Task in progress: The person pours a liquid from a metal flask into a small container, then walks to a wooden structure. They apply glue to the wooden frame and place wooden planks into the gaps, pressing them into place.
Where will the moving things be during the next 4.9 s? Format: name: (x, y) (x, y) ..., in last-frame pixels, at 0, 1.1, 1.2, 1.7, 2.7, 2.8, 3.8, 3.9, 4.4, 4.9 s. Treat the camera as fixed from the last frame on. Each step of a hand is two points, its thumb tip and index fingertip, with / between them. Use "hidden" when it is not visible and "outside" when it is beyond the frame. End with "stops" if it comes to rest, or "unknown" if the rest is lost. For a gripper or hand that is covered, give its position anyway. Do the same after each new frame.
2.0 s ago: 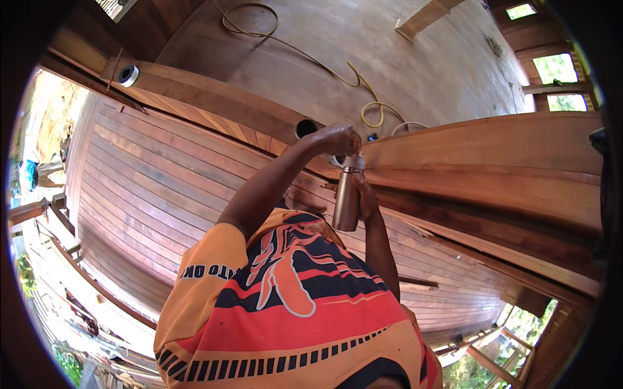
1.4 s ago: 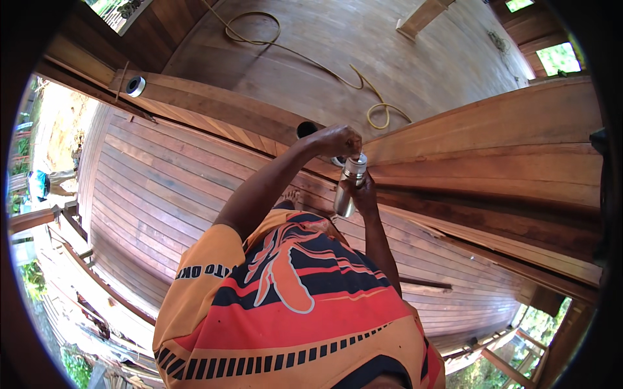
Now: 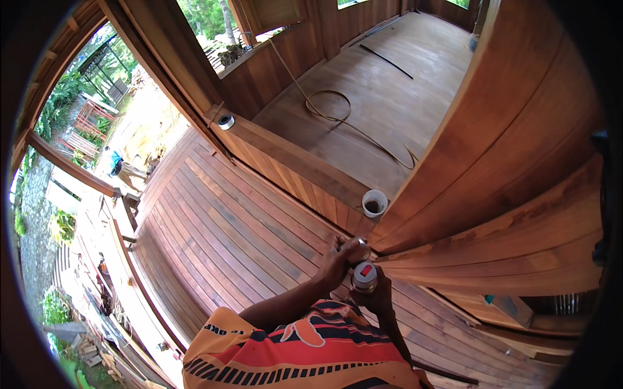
stainless steel flask: (365, 280) (410, 305) (403, 314) (434, 335) (397, 327) (401, 328) (416, 292) (413, 296) (375, 288) (377, 252)
steel flask cap cup: (358, 249) (420, 302) (422, 313) (468, 340) (420, 315) (427, 316) (430, 280) (419, 284) (370, 269) (336, 187)
left hand: (353, 239)/(351, 240) (428, 320)/(431, 294) (423, 332)/(433, 309) (383, 321)/(405, 235) (399, 328)/(399, 308) (402, 340)/(409, 312) (394, 329)/(397, 282) (389, 321)/(405, 279) (374, 274)/(371, 247) (339, 195)/(336, 178)
right hand: (348, 293)/(364, 269) (402, 307)/(419, 282) (399, 311)/(415, 287) (458, 344)/(481, 317) (433, 331)/(439, 301) (433, 330)/(441, 302) (399, 295)/(429, 267) (392, 300)/(415, 272) (356, 297)/(379, 275) (357, 258)/(379, 240)

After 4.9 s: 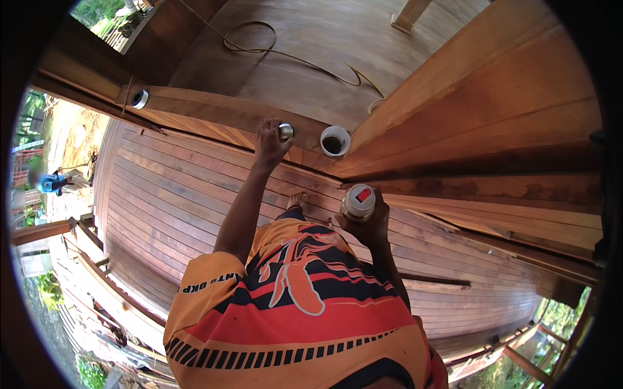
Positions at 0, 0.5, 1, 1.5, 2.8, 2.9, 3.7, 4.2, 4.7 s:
stainless steel flask: (357, 204) (346, 182) stops
left hand: (291, 139)/(281, 121) (316, 136)/(315, 117) (345, 161)/(354, 143) (352, 151)/(354, 136) (338, 131)/(341, 129) (339, 130)/(342, 128) (344, 127)/(346, 124) stops
right hand: (336, 216)/(356, 190) (330, 196)/(346, 171) (334, 180)/(344, 154) (343, 171)/(344, 163) (359, 151)/(339, 165) (359, 152)/(339, 164) (358, 151)/(339, 164) (358, 152)/(340, 165) (354, 156)/(338, 167)

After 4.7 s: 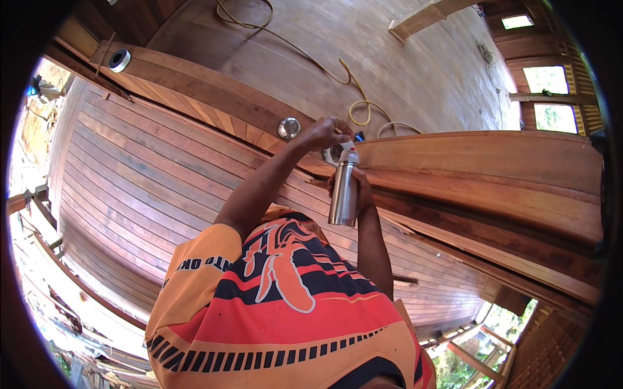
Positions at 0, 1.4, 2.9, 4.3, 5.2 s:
stainless steel flask: (345, 190) (321, 204) (277, 201) (314, 191) (294, 182)
steel flask cap cup: (288, 128) (287, 126) (275, 194) (290, 126) (286, 121)
left hand: (350, 140)/(351, 136) (289, 133)/(295, 116) (286, 211)/(278, 172) (294, 136)/(286, 114) (294, 184)/(299, 164)
right hand: (354, 168)/(335, 175) (306, 209)/(327, 193) (257, 201)/(277, 174) (296, 201)/(313, 180) (281, 199)/(292, 172)

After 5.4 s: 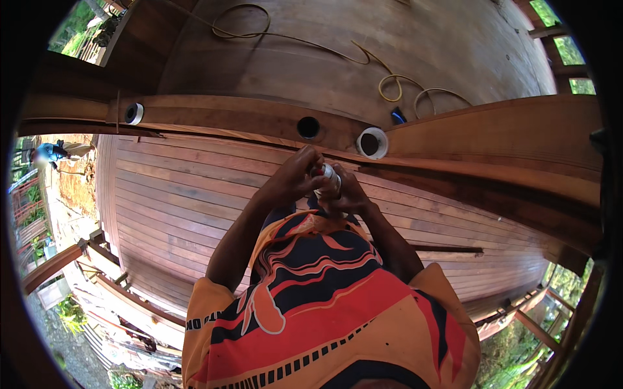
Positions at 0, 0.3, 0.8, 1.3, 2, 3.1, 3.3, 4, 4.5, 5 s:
stainless steel flask: (326, 183) (325, 173) (311, 164) (313, 167) (316, 167) (314, 160) (312, 174) (327, 167) (337, 124) (339, 126)
left hand: (324, 181)/(321, 165) (312, 132)/(310, 118) (319, 136)/(315, 109) (317, 136)/(308, 105) (313, 136)/(309, 105) (298, 128)/(291, 113) (306, 172)/(299, 134) (309, 144)/(309, 144) (256, 180)/(255, 177) (252, 181)/(254, 179)
right hand: (320, 202)/(324, 173) (330, 170)/(325, 155) (330, 148)/(322, 149) (333, 148)/(323, 153) (334, 147)/(323, 155) (309, 169)/(324, 150) (302, 185)/(318, 160) (313, 176)/(328, 148) (332, 135)/(340, 116) (346, 138)/(357, 108)

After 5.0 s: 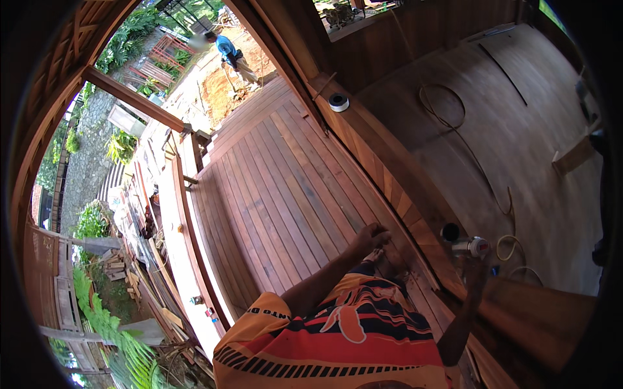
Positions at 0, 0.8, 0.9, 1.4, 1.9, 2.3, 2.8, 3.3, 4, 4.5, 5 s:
translucent white plastic cup: (470, 280) (460, 285) (446, 285) (317, 193) (231, 127) (210, 97) (201, 70) (208, 48) (207, 45) (216, 44) (221, 44)
left hand: (389, 233)/(388, 232) (350, 245)/(350, 247) (335, 251)/(332, 251) (282, 250)/(288, 254) (247, 195)/(249, 200) (219, 187)/(223, 191) (204, 126)/(205, 129) (219, 104)/(219, 108) (221, 92)/(222, 94) (226, 99)/(227, 101) (225, 93)/(226, 95)
right hand: (462, 259)/(484, 244) (454, 294)/(474, 267) (442, 294)/(465, 268) (324, 204)/(332, 179) (242, 135)/(239, 122) (219, 105)/(217, 93) (208, 77)/(208, 66) (214, 56)/(211, 46) (211, 53)/(212, 43) (219, 53)/(220, 44) (223, 52)/(225, 43)

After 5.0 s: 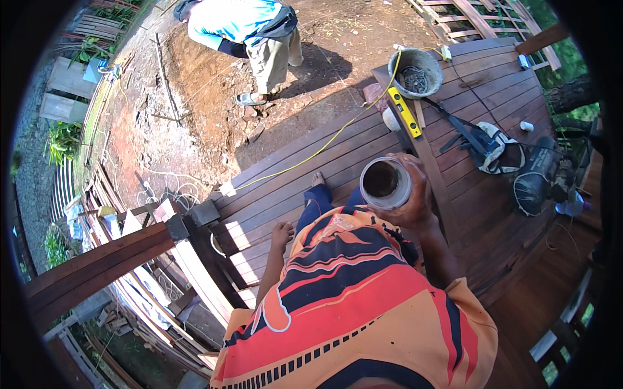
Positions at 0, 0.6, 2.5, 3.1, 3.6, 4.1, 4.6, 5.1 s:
translucent white plastic cup: (386, 184) (331, 107) (407, 8) outside (460, 0) (483, 5) (499, 1) (516, 2)
left hand: (289, 222)/(289, 222) (268, 167)/(271, 168) (339, 26)/(340, 31) (364, 11)/(360, 12) outside outside outside outside
right hand: (370, 205)/(401, 161) (317, 126)/(346, 91) (396, 11)/(417, 9) outside outside/(468, 4) (477, 2)/(489, 8) outside/(505, 4) outside/(521, 4)

